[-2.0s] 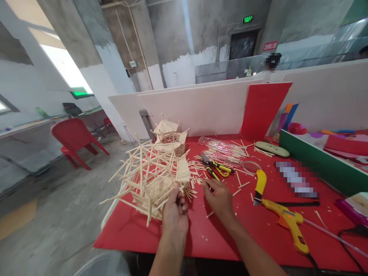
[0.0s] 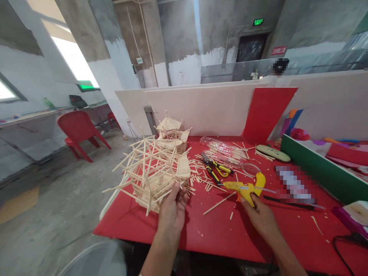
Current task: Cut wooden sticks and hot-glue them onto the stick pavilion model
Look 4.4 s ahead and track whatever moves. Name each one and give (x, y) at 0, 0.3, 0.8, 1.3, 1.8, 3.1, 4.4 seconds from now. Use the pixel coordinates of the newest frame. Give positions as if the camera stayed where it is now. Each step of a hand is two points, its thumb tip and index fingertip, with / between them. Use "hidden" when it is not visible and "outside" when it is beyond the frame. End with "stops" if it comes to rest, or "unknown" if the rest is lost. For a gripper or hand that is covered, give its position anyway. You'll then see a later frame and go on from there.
yellow hot glue gun: (244, 190) (247, 191) (238, 176) (233, 179) (238, 186) (240, 203) (240, 203)
short wooden stick: (180, 184) (190, 198) hidden hidden hidden hidden hidden
left hand: (179, 185)/(177, 183) (193, 198)/(189, 194) (199, 194)/(201, 196) (198, 194)/(199, 194) (195, 196)/(196, 194) (193, 200)/(193, 198) (197, 198)/(198, 198)
right hand: (242, 198)/(244, 196) (249, 198)/(249, 197) (240, 181)/(241, 187) (236, 183)/(237, 187) (240, 185)/(246, 193) (210, 179)/(211, 181) (225, 175)/(226, 179)

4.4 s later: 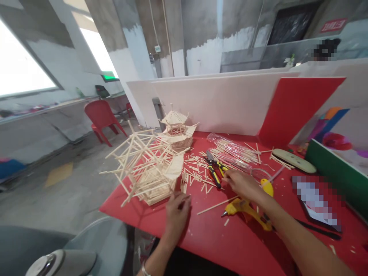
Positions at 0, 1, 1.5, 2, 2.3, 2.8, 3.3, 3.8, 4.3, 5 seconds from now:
yellow hot glue gun: (244, 209) (245, 206) (245, 206) (226, 189) (210, 174) (187, 166) (178, 167) stops
left hand: (190, 197)/(191, 196) (167, 188)/(166, 186) (169, 187)/(167, 185) (168, 185)/(164, 191) (168, 185)/(165, 190) (169, 185)/(168, 188) (165, 184)/(168, 188) (164, 185)/(166, 192) stops
right hand: (225, 178)/(226, 182) (261, 218)/(259, 211) (255, 217)/(253, 208) unknown

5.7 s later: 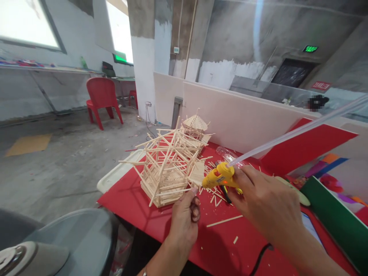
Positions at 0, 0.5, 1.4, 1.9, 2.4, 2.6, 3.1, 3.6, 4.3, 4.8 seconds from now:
yellow hot glue gun: (220, 176) (224, 175) (244, 187) (239, 188) (235, 188) (234, 187) (235, 189) (247, 219) (236, 220) (236, 220)
left hand: (197, 188)/(194, 195) (197, 189)/(194, 195) (200, 190)/(194, 188) stops
right hand: (233, 182)/(233, 170) (236, 183)/(236, 169) (238, 197)/(248, 203) (233, 198)/(243, 203) (230, 198)/(239, 202) (230, 198)/(238, 201) (231, 199)/(238, 202) (241, 230)/(243, 228) (210, 200)/(208, 196) (201, 191)/(200, 188)

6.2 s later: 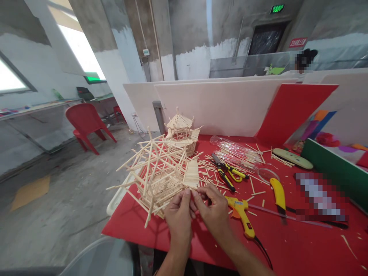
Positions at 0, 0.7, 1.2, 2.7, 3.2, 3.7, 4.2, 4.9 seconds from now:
short wooden stick: (190, 188) (191, 188) (185, 192) (191, 190) (192, 189) (191, 198) (205, 212) (211, 208)
left hand: (191, 189)/(194, 196) (191, 190)/(194, 197) (186, 195)/(190, 203) (196, 191)/(196, 196) (198, 189)/(196, 194) (195, 200)/(195, 202) (210, 212)/(211, 221) (214, 210)/(215, 222)
right hand: (195, 192)/(195, 195) (196, 193)/(194, 194) (207, 197)/(204, 201) (211, 212)/(207, 213) (213, 216)/(209, 218) (213, 218)/(209, 221) (225, 220)/(221, 223) (245, 187)/(241, 187)

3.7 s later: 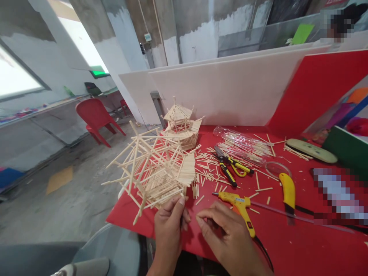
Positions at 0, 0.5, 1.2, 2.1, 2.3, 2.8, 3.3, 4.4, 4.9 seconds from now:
black and yellow pliers: (225, 167) (225, 167) (225, 167) (226, 165) (226, 165) (247, 154) (253, 159) stops
scissors with red and yellow handles: (236, 166) (236, 166) (236, 166) (236, 166) (236, 166) (236, 166) (226, 162) (224, 224) (222, 226)
short wooden stick: (183, 196) (200, 208) (207, 204) (208, 196) (208, 197) (207, 195) (205, 195) (200, 203) (198, 206)
left hand: (186, 199)/(187, 200) (205, 209)/(207, 218) (210, 206)/(211, 218) (213, 199)/(212, 201) (212, 200)/(211, 202) (210, 199)/(211, 201) (207, 199)/(209, 198) (204, 207)/(207, 220) (202, 212)/(206, 229)
right hand: (203, 219)/(199, 222) (218, 221)/(214, 223) (245, 184)/(242, 183) (231, 163)/(231, 160) (229, 163)/(233, 158) (251, 152)/(254, 149) (226, 166)/(230, 161) (219, 229)/(217, 204) (232, 241)/(215, 209)

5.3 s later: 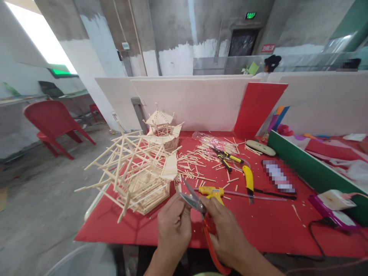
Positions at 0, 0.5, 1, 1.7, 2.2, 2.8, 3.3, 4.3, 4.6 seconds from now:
yellow hot glue gun: (213, 193) (213, 193) (213, 193) (213, 193) (213, 193) (212, 196) (208, 192) (196, 188) (196, 188)
scissors with red and yellow handles: (203, 211) (203, 211) (199, 215) (201, 206) (225, 168) stops
short wooden stick: (181, 195) (179, 196) (175, 197) (186, 191) (187, 190) (164, 189) (166, 184) (166, 182) (168, 182)
left hand: (189, 202)/(192, 221) (186, 204)/(189, 217) (182, 207)/(187, 216) (189, 197)/(194, 206) (188, 191)/(189, 198) (167, 190)/(169, 193) (168, 184)/(171, 191) (168, 180)/(169, 190) (168, 180)/(170, 192)
right hand: (211, 228)/(196, 202) (210, 225)/(195, 201) (207, 226)/(193, 204) (204, 216)/(193, 194) (226, 173)/(226, 164) (214, 199)/(221, 196) (215, 202)/(218, 198) (194, 191)/(192, 192) (174, 186)/(174, 187)

